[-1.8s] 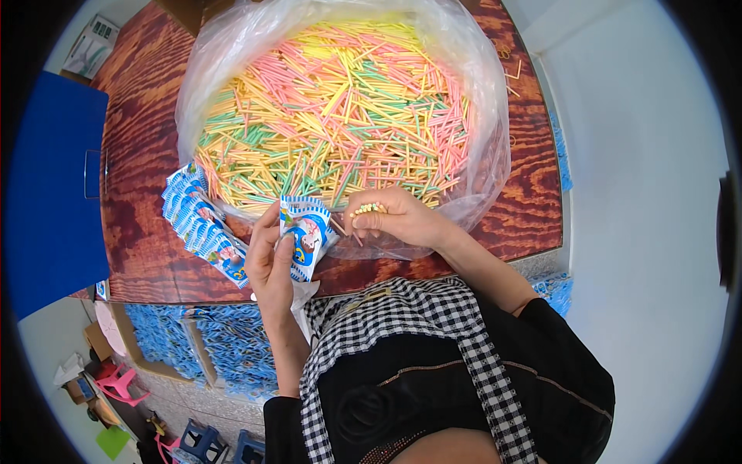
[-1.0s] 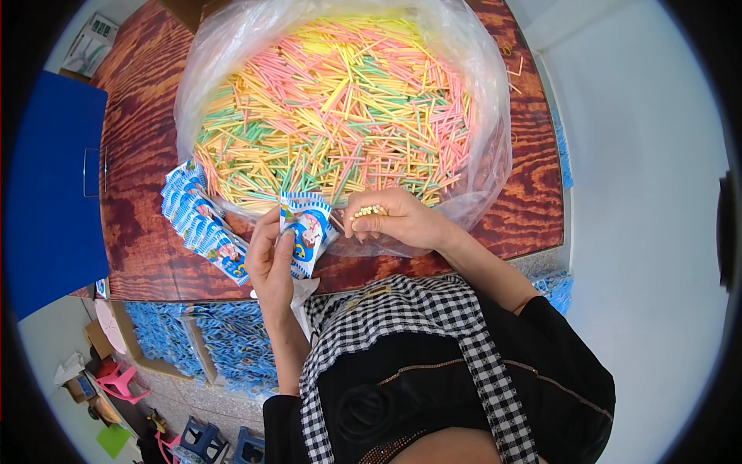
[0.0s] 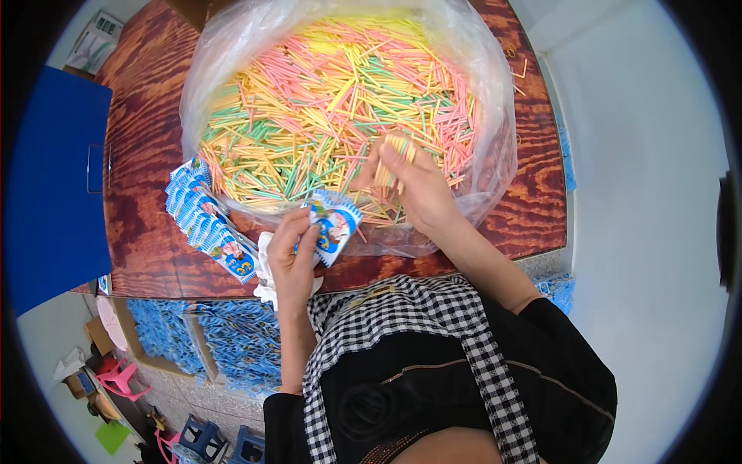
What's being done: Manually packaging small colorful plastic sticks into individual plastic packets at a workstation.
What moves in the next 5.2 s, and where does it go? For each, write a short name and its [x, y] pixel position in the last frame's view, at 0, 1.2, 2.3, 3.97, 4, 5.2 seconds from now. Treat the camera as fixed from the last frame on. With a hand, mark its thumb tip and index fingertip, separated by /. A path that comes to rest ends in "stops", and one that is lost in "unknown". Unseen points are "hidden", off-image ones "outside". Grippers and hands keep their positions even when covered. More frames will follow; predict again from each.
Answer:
blue and white printed packet: [332, 225] [346, 222] [327, 216] [336, 227] [336, 227] [237, 264]
bundle of colorful plastic sticks: [393, 162] [362, 179] hidden hidden hidden hidden
left hand: [313, 229]/[316, 219] [331, 222]/[335, 218] [310, 222]/[305, 204] [320, 227]/[319, 208] [320, 226]/[319, 207] [223, 266]/[226, 252]
right hand: [377, 155]/[364, 173] [346, 179]/[328, 180] [402, 141]/[394, 131] [336, 203]/[333, 194] [336, 207]/[331, 197] [257, 239]/[251, 229]

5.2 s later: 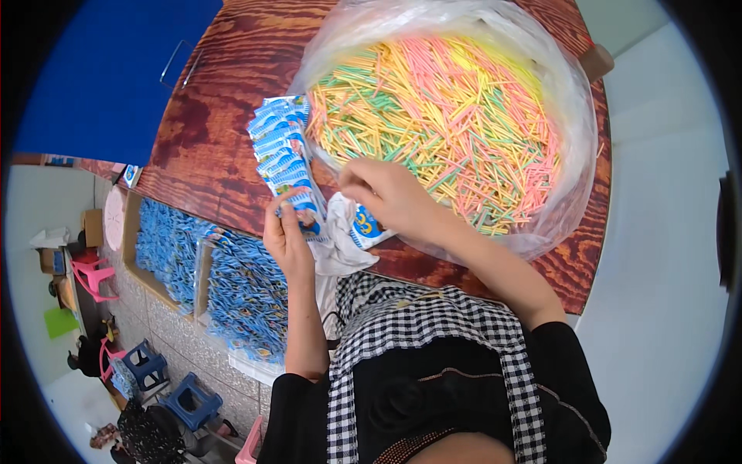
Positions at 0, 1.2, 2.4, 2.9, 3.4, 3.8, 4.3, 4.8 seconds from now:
stack of filled blue packets: [282, 153] [280, 189] [283, 186] [240, 260] [243, 235] [243, 238] [236, 236] [232, 239]
left hand: [288, 206]/[296, 195] [326, 211]/[240, 200] [307, 206]/[249, 176] [267, 270]/[225, 250] [265, 235]/[222, 229] [274, 248]/[223, 238] [256, 245]/[229, 240] [245, 238]/[213, 238]
right hand: [343, 194]/[340, 182] [271, 161]/[269, 144] [298, 210]/[287, 164] [252, 274]/[247, 246] [260, 247]/[266, 214] [284, 255]/[288, 220] [294, 271]/[287, 264] [302, 284]/[299, 283]

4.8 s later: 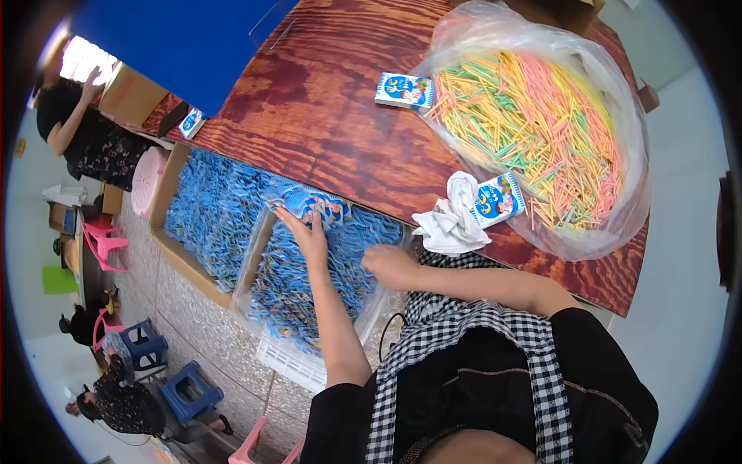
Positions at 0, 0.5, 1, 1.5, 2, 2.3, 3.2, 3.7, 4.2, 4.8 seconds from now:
stack of filled blue packets: [311, 206] [316, 205] [343, 212] stops
blue and white printed packet: hidden hidden [478, 200] [478, 200] [478, 189] [495, 192] [544, 165] [533, 178] [542, 189] [521, 183]
left hand: [317, 212]/[279, 207] [318, 208]/[277, 204] [305, 202]/[266, 204] [476, 207]/[466, 175] [477, 205]/[467, 184] [478, 204]/[478, 174] [470, 215]/[465, 175] [492, 203]/[484, 158] [526, 181]/[525, 185] [512, 175]/[511, 179]
right hand: [375, 270]/[371, 268] [366, 274]/[364, 271] [496, 190]/[502, 173] [488, 196]/[497, 174] [504, 190]/[504, 172] [507, 191]/[508, 179] [555, 153]/[550, 152] [541, 179]/[541, 177] [556, 174]/[562, 179] [560, 135]/[560, 138]

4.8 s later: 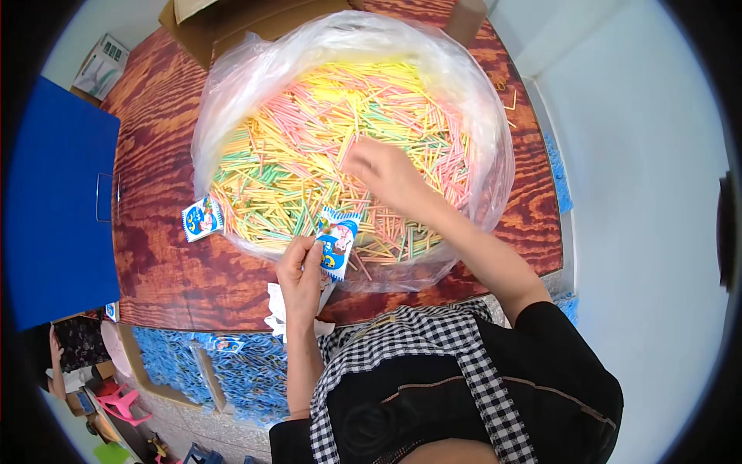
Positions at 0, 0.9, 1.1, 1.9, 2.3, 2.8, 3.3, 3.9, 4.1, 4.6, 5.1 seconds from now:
blue and white printed packet: [336, 242] [310, 233] [288, 218] [301, 217] [319, 207] [398, 269] [399, 269] [314, 268] [290, 250] [297, 243] [280, 262]
bundle of colorful plastic sticks: hidden hidden [347, 141] [374, 156] [352, 192] [371, 219] [373, 228] [367, 231] [367, 233] [368, 237] [366, 239]
left hand: [318, 246]/[321, 249] [297, 240]/[303, 238] [286, 232]/[292, 224] [299, 218]/[309, 206] [314, 213]/[321, 200] [356, 254]/[359, 251] [369, 266]/[367, 266] [297, 271]/[303, 269] [277, 257]/[286, 256] [288, 250]/[297, 249] [279, 262]/[286, 257]
right hand: [349, 166]/[353, 165] [340, 134]/[346, 131] [349, 151]/[350, 156] [364, 165]/[361, 166] [348, 198]/[346, 182] [349, 229]/[341, 224] [354, 229]/[336, 221] [352, 243]/[348, 244] [353, 244]/[349, 246] [354, 248]/[350, 250] [353, 250]/[350, 252]

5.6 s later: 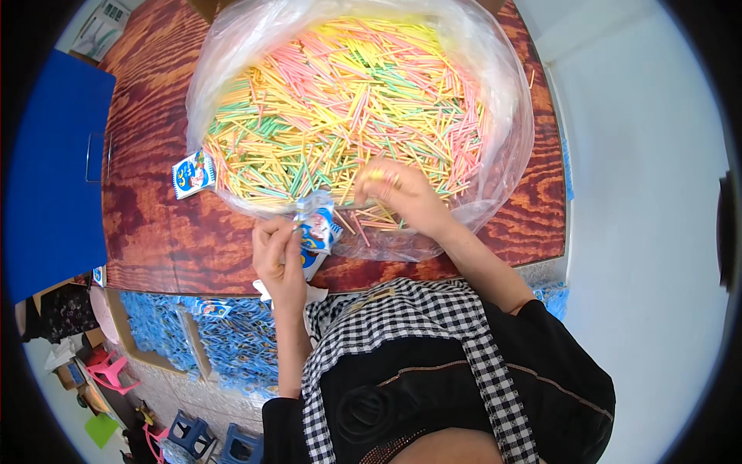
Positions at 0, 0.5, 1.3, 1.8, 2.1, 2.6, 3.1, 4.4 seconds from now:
blue and white printed packet: [315, 223] [346, 223] [351, 222] [330, 224] [318, 221] [280, 230] [202, 178] [206, 188]
bundle of colorful plastic sticks: [380, 179] [361, 158] [353, 189] hidden hidden hidden hidden hidden
blue and white printed packet: hidden hidden hidden hidden hidden [299, 255] [299, 255] [328, 228]
left hand: [298, 233]/[296, 225] [332, 222]/[330, 217] [342, 223]/[335, 215] [323, 221]/[316, 204] [309, 223]/[318, 216] [258, 226]/[261, 214] [188, 171]/[179, 168] [309, 228]/[305, 228]
right hand: [364, 186]/[355, 190] [362, 140]/[338, 141] [345, 193]/[328, 191] [346, 205]/[334, 188] [342, 222]/[327, 206] [316, 220]/[310, 216] [309, 236]/[308, 212] [337, 219]/[342, 210]

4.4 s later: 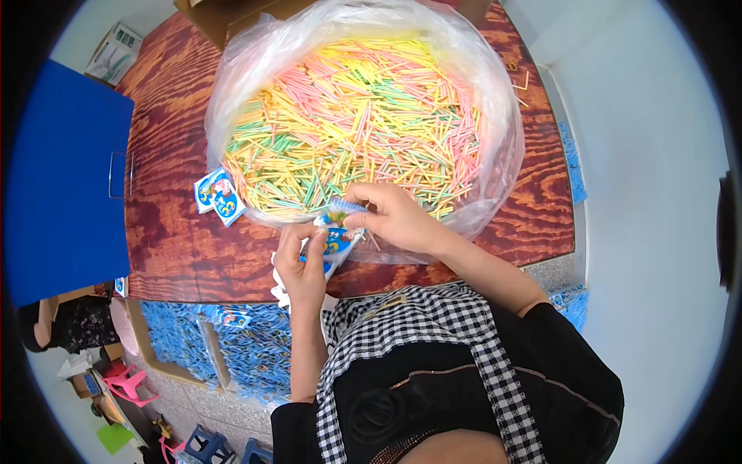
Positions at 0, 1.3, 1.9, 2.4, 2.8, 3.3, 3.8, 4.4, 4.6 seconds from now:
blue and white printed packet: [337, 230] [328, 204] [378, 150] [332, 167] [333, 192] [319, 195] [360, 227] [420, 239] [420, 247]
bundle of colorful plastic sticks: hidden [388, 109] [374, 202] [375, 199] [373, 173] [375, 185] [392, 176] [397, 207] [395, 208]
left hand: [321, 234]/[318, 233] [320, 221]/[324, 219] [356, 161]/[364, 164] [332, 179]/[342, 173] [331, 193]/[351, 182] [320, 219]/[328, 215] [344, 224]/[347, 219] [392, 233]/[391, 231] [388, 243]/[390, 238]
right hand: [346, 223]/[351, 215] [393, 115]/[399, 117] [369, 197]/[352, 198] [363, 189]/[358, 196] [358, 179]/[358, 149] [361, 192]/[352, 186] [379, 181]/[371, 173] [372, 212]/[362, 204] [371, 217]/[363, 211]

